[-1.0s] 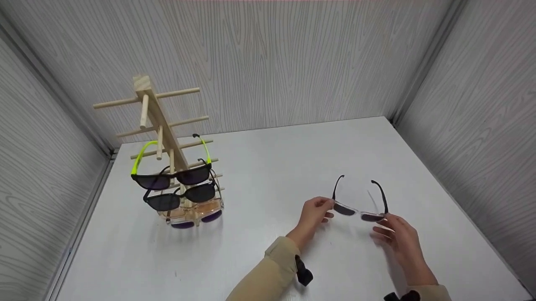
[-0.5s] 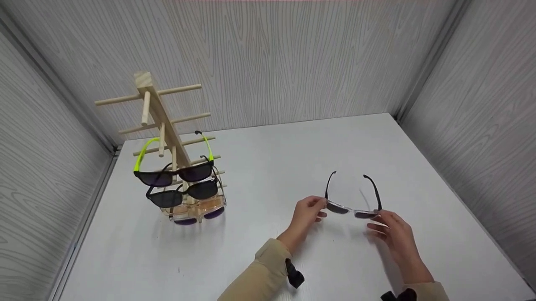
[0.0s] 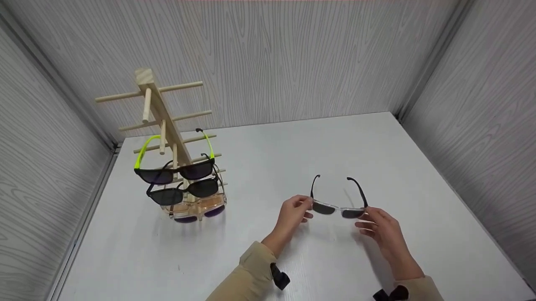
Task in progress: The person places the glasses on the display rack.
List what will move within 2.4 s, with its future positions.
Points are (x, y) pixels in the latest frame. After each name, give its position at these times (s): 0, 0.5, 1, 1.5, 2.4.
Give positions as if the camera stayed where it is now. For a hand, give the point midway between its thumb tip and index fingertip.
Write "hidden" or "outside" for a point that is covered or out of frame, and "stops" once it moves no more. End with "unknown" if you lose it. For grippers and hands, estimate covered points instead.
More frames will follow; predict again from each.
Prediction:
silver-framed sunglasses with black arms: (338, 208) (324, 208) (313, 206) (304, 197) (289, 185)
left hand: (309, 195) (295, 196) (282, 196) (271, 190) (252, 182)
right hand: (360, 205) (346, 202) (336, 198) (327, 186) (311, 165)

